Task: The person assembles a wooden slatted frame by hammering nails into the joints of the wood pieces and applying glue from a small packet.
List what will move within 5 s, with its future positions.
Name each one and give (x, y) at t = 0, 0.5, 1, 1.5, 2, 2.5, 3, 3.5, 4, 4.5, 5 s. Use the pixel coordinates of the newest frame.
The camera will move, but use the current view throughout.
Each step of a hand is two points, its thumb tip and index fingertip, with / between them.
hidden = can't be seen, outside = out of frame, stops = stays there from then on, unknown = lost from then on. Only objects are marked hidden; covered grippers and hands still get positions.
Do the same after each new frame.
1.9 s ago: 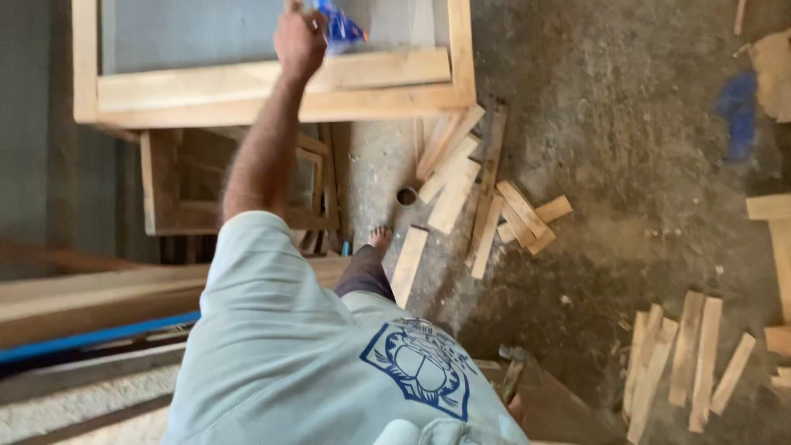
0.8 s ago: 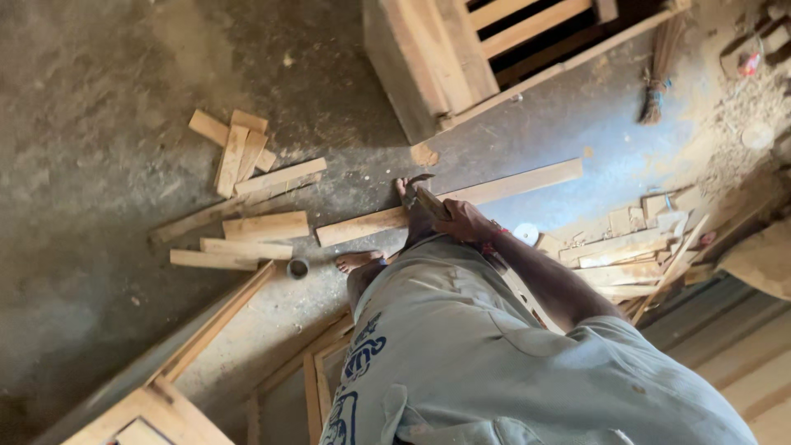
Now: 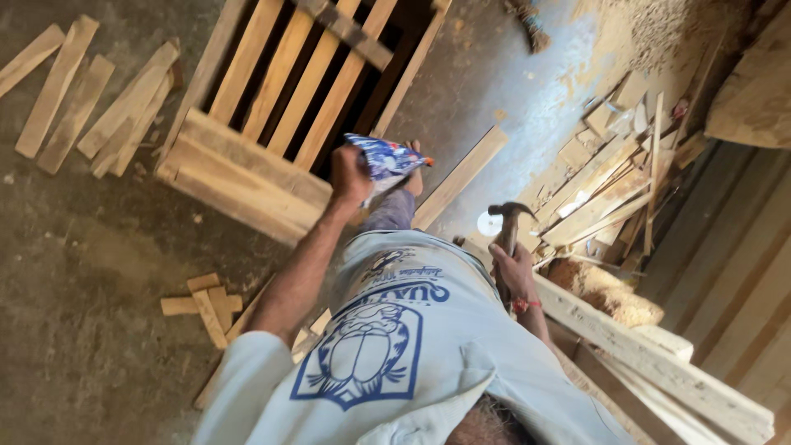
claw hammer with wooden handle: (506, 245) (567, 158) (589, 36) (501, 35) (461, 94) (457, 87) (476, 91) (394, 70) (383, 30) (360, 34) (337, 57)
blue plastic packet: (387, 162) (483, 91) (432, 78) (325, 186) (265, 301) (262, 287) (254, 300) stops
small metal nail: hidden hidden hidden hidden hidden hidden hidden (390, 91) (381, 58) (356, 69) (334, 79)
left hand: (380, 163)/(382, 159) (469, 78)/(469, 74) (419, 77)/(417, 75) (325, 196)/(322, 197) (264, 310)/(262, 309) (258, 302)/(253, 304) (244, 303)/(246, 304) (384, 95)/(384, 96) (381, 63)/(382, 65) (312, 77)/(308, 83) (315, 79)/(324, 102)
right hand: (491, 243)/(495, 251) (549, 162)/(555, 171) (564, 43)/(575, 45) (490, 52)/(503, 50) (466, 110)/(474, 105) (458, 101)/(465, 96) (464, 107)/(471, 100) (389, 88)/(387, 84) (380, 49)/(377, 45) (357, 50)/(356, 45) (332, 70)/(331, 65)

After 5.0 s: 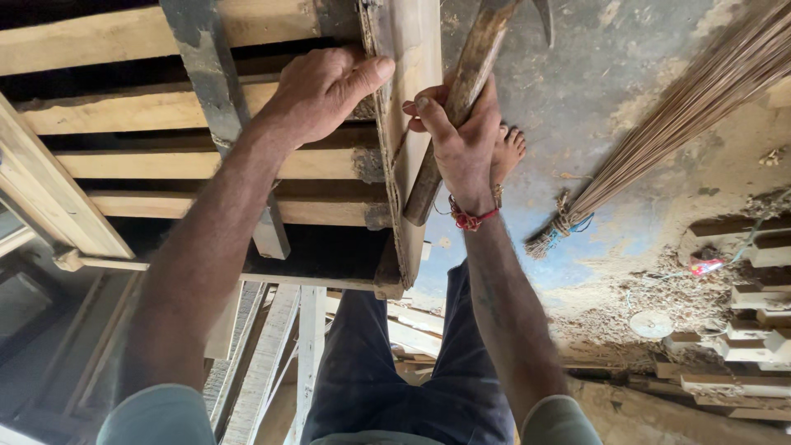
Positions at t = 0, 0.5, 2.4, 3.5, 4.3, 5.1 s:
claw hammer with wooden handle: (467, 87) (469, 66) (452, 14) (474, 103) (466, 97) (494, 90)
small metal nail: (405, 112) (402, 84) (395, 3) (396, 16) (400, 7) hidden
left hand: (380, 70)/(352, 103) (371, 93)/(355, 80) outside (374, 3)/(382, 18) outside/(384, 12) outside/(367, 3)
right hand: (425, 97)/(447, 75) (428, 68)/(452, 48) outside (485, 106)/(504, 55) (482, 99)/(500, 44) (486, 104)/(515, 51)

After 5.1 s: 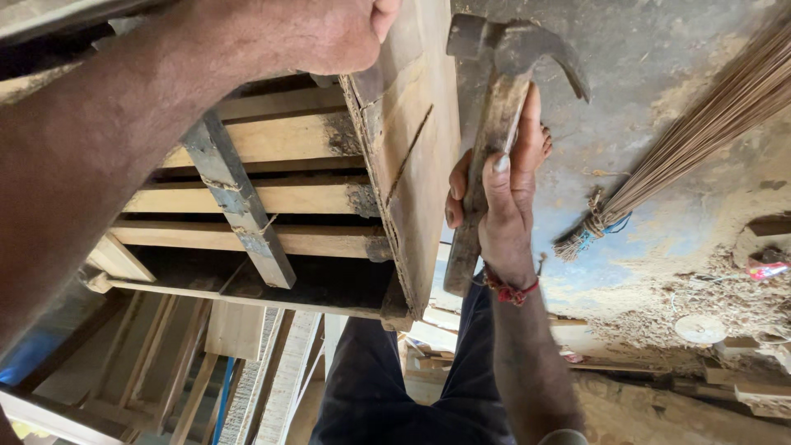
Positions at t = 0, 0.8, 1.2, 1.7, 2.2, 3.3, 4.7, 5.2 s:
claw hammer with wooden handle: (494, 138) (452, 144) (477, 148) (453, 152) (472, 151) (443, 146) (475, 150) (536, 149)
left hand: (357, 17)/(354, 45) (350, 35)/(354, 50) (358, 9)/(349, 32) (240, 120)/(269, 115) (279, 96)/(289, 103) (322, 114)/(312, 67) (326, 120)/(318, 78) (315, 113)/(302, 84)
right hand: (484, 159)/(520, 90) (465, 157)/(497, 87) (478, 160)/(513, 93) (460, 164)/(486, 102) (474, 163)/(512, 97) (453, 162)/(492, 96) (474, 146)/(513, 76) (533, 152)/(572, 80)

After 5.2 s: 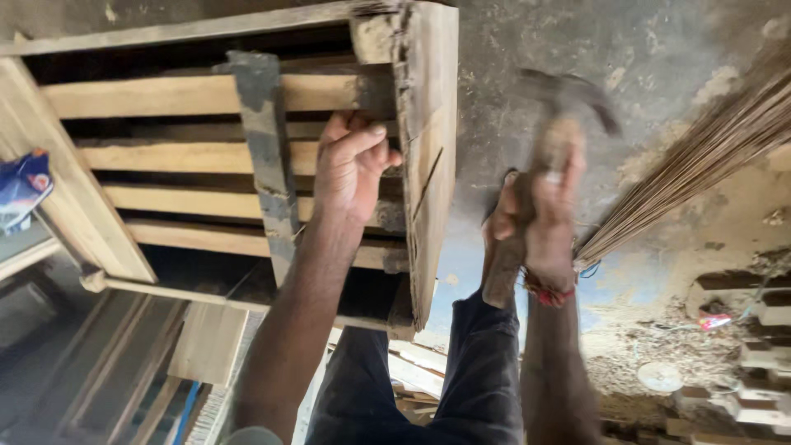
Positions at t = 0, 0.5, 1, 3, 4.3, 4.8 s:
claw hammer with wooden handle: (538, 179) (549, 346) (496, 341) (452, 344) (465, 335) (499, 281)
small metal nail: hidden hidden hidden hidden (409, 327) (446, 285)
left hand: (375, 131)/(366, 109) (381, 159)/(361, 117) (388, 101)/(387, 63) (84, 157)/(69, 148) (394, 315)/(397, 312) (438, 280)/(440, 276)
right hand: (537, 179)/(564, 132) (551, 324)/(572, 303) (492, 318)/(514, 288) (435, 341)/(450, 327) (435, 332)/(452, 317) (456, 282)/(478, 266)

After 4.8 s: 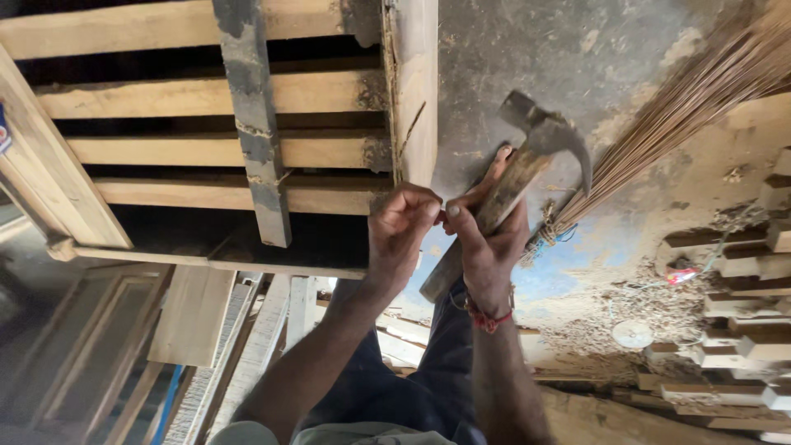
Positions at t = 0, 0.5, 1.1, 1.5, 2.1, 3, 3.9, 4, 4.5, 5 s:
claw hammer with wooden handle: (501, 198) (467, 94) (455, 98) (456, 93) (497, 144) (472, 161) (479, 160) (462, 157) (517, 144) (457, 160)
small metal nail: (444, 210) (420, 93) (410, 95) (411, 88) (415, 87) (412, 89) hidden hidden hidden hidden
left hand: (435, 205)/(436, 204) (371, 96)/(379, 53) (376, 88)/(369, 65) (395, 97)/(403, 91) (391, 96)/(399, 108) (393, 93)/(399, 106) (372, 73)/(356, 89) (378, 75)/(365, 83) (376, 75)/(363, 81) (383, 70)/(374, 67)
right hand: (455, 204)/(478, 185) (437, 88)/(459, 75) (424, 88)/(446, 71) (422, 83)/(445, 66) (501, 146)/(521, 109) (479, 160)/(502, 114) (476, 168)/(507, 124) (469, 165)/(495, 121) (508, 150)/(535, 111) (474, 159)/(498, 114)

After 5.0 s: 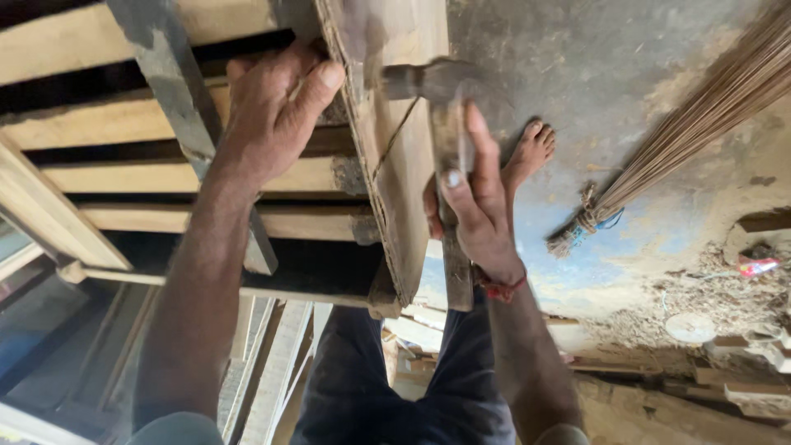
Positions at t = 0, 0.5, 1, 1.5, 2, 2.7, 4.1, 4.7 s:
claw hammer with wooden handle: (451, 173) (505, 167) (491, 177) (427, 177) (487, 197) (592, 285) (525, 342) (518, 260)
left hand: (333, 78)/(340, 65) (332, 76)/(332, 85) (332, 78)/(337, 80) (329, 82)/(334, 86) (347, 85)/(344, 101) (22, 205)/outside outside (438, 263)/(444, 255)
right hand: (470, 174)/(503, 112) (492, 164)/(537, 105) (488, 173)/(527, 109) (448, 178)/(482, 117) (510, 184)/(558, 127) (579, 250)/(608, 220) (504, 328)/(564, 294) (467, 262)/(501, 231)

